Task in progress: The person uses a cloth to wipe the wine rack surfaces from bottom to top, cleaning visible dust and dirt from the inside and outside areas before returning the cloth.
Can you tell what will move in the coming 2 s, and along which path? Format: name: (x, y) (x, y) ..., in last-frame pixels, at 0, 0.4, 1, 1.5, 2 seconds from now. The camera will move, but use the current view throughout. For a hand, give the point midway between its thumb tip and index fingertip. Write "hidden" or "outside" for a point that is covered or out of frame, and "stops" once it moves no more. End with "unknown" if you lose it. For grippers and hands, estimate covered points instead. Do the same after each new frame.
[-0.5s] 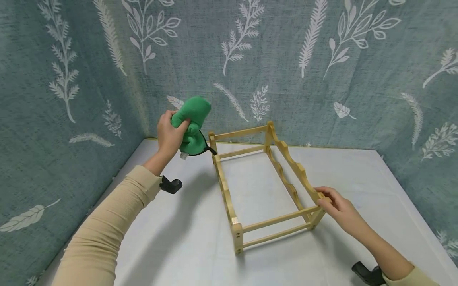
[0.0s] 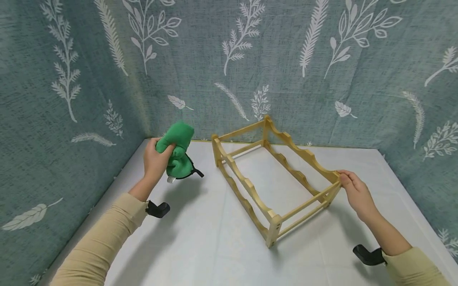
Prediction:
green cloth: (178, 151) (173, 165) (171, 173) (169, 177) hidden
left hand: (165, 141) (160, 157) (159, 165) (157, 169) unknown
right hand: (333, 172) (332, 163) (295, 207) (292, 214) unknown

